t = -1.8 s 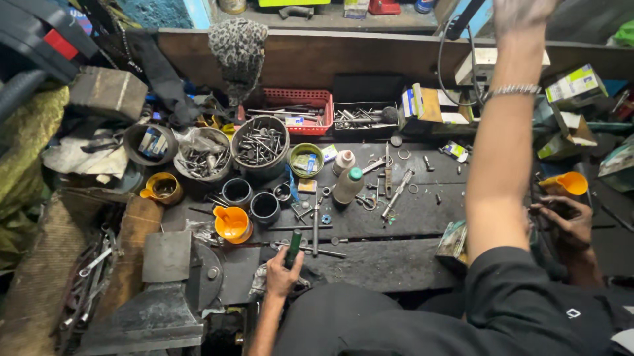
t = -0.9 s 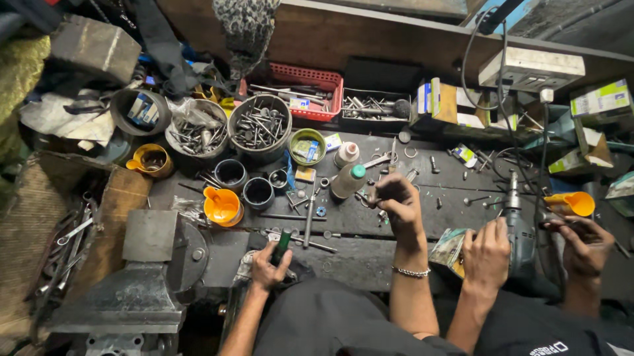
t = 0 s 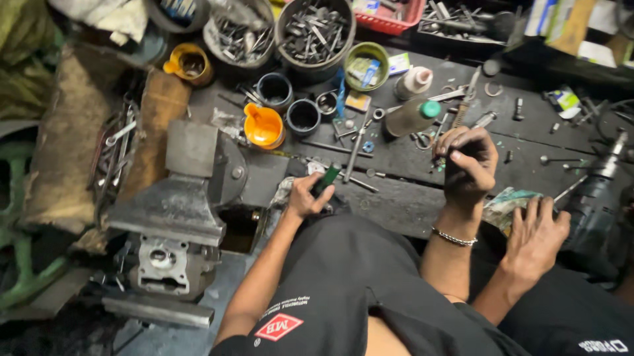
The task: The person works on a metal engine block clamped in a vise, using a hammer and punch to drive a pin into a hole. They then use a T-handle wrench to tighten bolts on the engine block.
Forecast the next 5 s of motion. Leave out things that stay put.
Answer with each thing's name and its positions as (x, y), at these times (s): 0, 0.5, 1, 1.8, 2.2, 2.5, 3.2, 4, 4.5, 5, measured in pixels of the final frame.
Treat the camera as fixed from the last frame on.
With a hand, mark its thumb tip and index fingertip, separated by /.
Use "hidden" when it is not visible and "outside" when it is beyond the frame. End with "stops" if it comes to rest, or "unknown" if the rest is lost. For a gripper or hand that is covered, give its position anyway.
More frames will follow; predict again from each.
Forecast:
green-handled screwdriver punch: (324, 182) (320, 178) (320, 180) (321, 176) (322, 176) (319, 176) (325, 179) (252, 232) (248, 216) (247, 211)
long steel combination wrench: (441, 98) (441, 98) (441, 98) (441, 98) (441, 98) (441, 95) (452, 137) (354, 166) (302, 196) (280, 191)
left hand: (332, 186)/(326, 180) (327, 184)/(320, 170) (328, 183)/(322, 171) (330, 182)/(324, 170) (332, 181)/(326, 170) (328, 180)/(321, 169) (330, 189)/(330, 166) (237, 237)/(238, 222) (237, 225)/(235, 209) (232, 219)/(234, 202)
right hand: (458, 156)/(459, 145) (364, 200)/(350, 187) (353, 202)/(348, 194) (439, 141)/(449, 141) (438, 110)/(434, 93) (462, 104)/(466, 84) (487, 122)/(486, 108) (369, 167)/(362, 157) (319, 208)/(318, 194) (295, 198)/(299, 193)

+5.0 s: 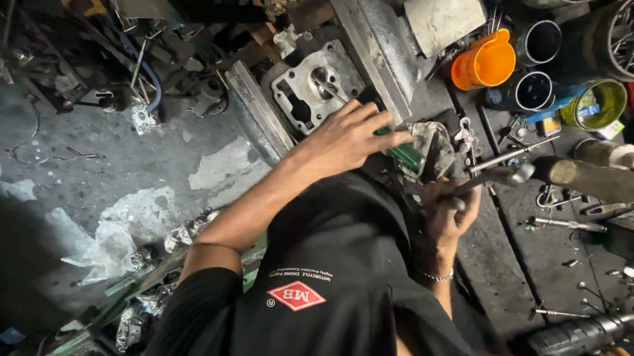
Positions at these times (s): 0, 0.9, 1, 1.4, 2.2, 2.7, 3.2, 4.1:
green-handled screwdriver punch: (396, 148) (400, 143) (400, 145) (397, 143) (396, 141) (393, 138) (395, 132) (391, 146)
long steel combination wrench: (479, 181) (432, 168) (466, 196) (458, 188) (433, 170) (460, 184) (507, 290) (463, 185)
left hand: (363, 134)/(410, 134) (366, 133)/(413, 133) (366, 131)/(413, 130) (368, 134)/(411, 131) (373, 136)/(409, 126) (365, 127)/(405, 125) (373, 131)/(402, 115) (368, 141)/(403, 132)
right hand: (452, 189)/(449, 186) (427, 199)/(425, 193) (439, 195)/(441, 185) (437, 196)/(430, 187) (410, 186)/(417, 179) (428, 195)/(420, 184) (449, 204)/(452, 198) (434, 188)/(424, 185)

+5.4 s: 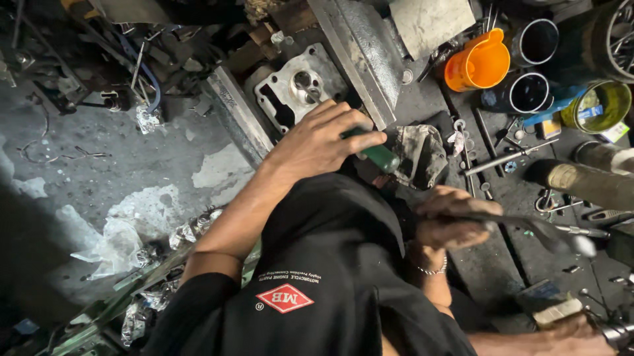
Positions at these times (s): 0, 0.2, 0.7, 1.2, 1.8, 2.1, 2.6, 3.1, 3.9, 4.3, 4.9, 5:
long steel combination wrench: (510, 222) (458, 205) (417, 184) (419, 182) (489, 290) (456, 194) (419, 190) (496, 282) (439, 190) (485, 223) (481, 178) (483, 198)
left hand: (349, 140)/(382, 137) (349, 134)/(382, 133) (358, 134)/(388, 138) (351, 142)/(393, 142) (352, 137)/(394, 137) (350, 145)/(394, 144) (345, 139)/(387, 133) (348, 129)/(386, 125) (348, 135)/(385, 125) (344, 132)/(386, 127) (345, 139)/(384, 133) (345, 133)/(385, 128)
right hand: (482, 229)/(462, 208) (440, 217)/(422, 202) (409, 196)/(399, 187) (412, 195)/(403, 183) (414, 238)/(426, 245) (436, 197)/(424, 189) (412, 199)/(402, 190) (412, 248)/(430, 240) (428, 202)/(413, 190) (462, 223)/(452, 209) (467, 189)/(450, 179) (472, 204)/(450, 195)

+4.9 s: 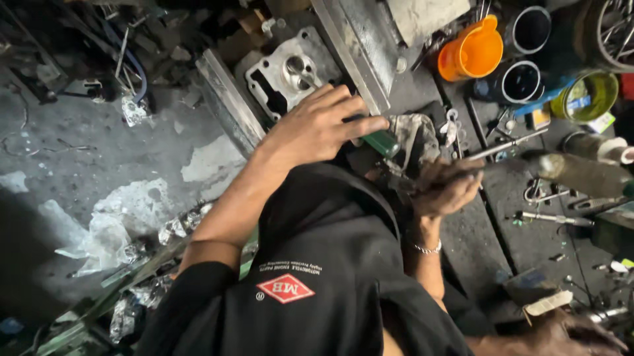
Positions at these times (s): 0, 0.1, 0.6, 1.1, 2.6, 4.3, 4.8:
green-handled screwdriver punch: (374, 138) (376, 132) (375, 132) (374, 135) (364, 131) (471, 216) outside
long steel combination wrench: (485, 166) (487, 187) (445, 171) (463, 250) (432, 157) (481, 194) (481, 194)
left hand: (345, 128)/(385, 121) (344, 122)/(386, 116) (340, 116)/(386, 111) (344, 126)/(384, 119) (344, 118)/(378, 109) (437, 198)/(475, 187) (407, 176)/(424, 162)
right hand: (471, 178)/(452, 167) (476, 193)/(453, 184) (416, 177)/(410, 167) (397, 184)/(406, 204) (413, 161)/(405, 157) (477, 240)/(479, 202) outside

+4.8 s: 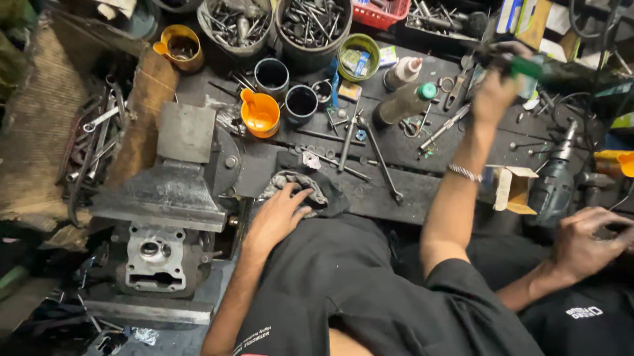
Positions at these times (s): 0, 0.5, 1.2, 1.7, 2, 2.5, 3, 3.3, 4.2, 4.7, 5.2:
dirty black and grey rag: (305, 189) (300, 189) (309, 182) (318, 237) (313, 257) (262, 244) (221, 245) (265, 263) (397, 195) (446, 180) (410, 216)
steel T-handle wrench: (348, 141) (348, 141) (348, 141) (348, 141) (348, 141) (348, 141) (348, 141) (348, 141) (348, 141) (334, 161) (326, 250)
left hand: (307, 212)/(309, 190) (297, 204)/(297, 176) (275, 206)/(260, 188) (304, 264)/(289, 232) (298, 283)/(289, 252) (288, 280)/(292, 253) (267, 263)/(272, 245) (252, 275)/(263, 252) (348, 175)/(342, 153) (328, 179)/(325, 151) (318, 259)/(324, 239)
right hand: (498, 49)/(500, 43) (459, 52)/(487, 38) (346, 179)/(335, 171) (325, 264)/(316, 243) (331, 277)/(325, 264) (201, 284)/(200, 261) (150, 283)/(147, 268) (250, 292)/(241, 256) (402, 199)/(423, 169) (455, 207)/(500, 194) (396, 244)/(406, 228)

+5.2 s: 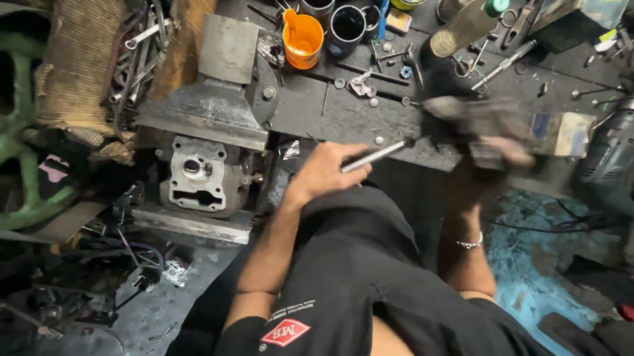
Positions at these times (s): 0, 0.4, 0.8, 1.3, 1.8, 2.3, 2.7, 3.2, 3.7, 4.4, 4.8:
dirty black and grey rag: (474, 124) (362, 200) (356, 205) (382, 207) (456, 170) (535, 224) (459, 157) (451, 189) (445, 202) (440, 124) (522, 100)
steel T-handle wrench: (374, 156) (336, 197) (338, 200) (393, 218) (464, 180) (463, 173) (462, 168) (502, 275) (477, 235) (393, 184) (412, 193)
left hand: (365, 168)/(371, 148) (342, 202)/(343, 187) (344, 197)/(350, 209) (381, 225)/(397, 208) (460, 171)/(460, 169) (531, 225)/(560, 213) (476, 170)/(461, 159) (512, 246)/(535, 228) (455, 225)/(455, 220) (381, 183)/(380, 178) (394, 195)/(396, 190)
right hand: (456, 152)/(469, 133) (381, 203)/(377, 193) (354, 216)/(355, 187) (375, 206)/(369, 194) (449, 180)/(444, 163) (529, 230)/(504, 228) (454, 170)/(447, 153) (450, 192)/(426, 188) (429, 200)/(413, 193) (438, 119)/(437, 105) (452, 156)/(446, 145)

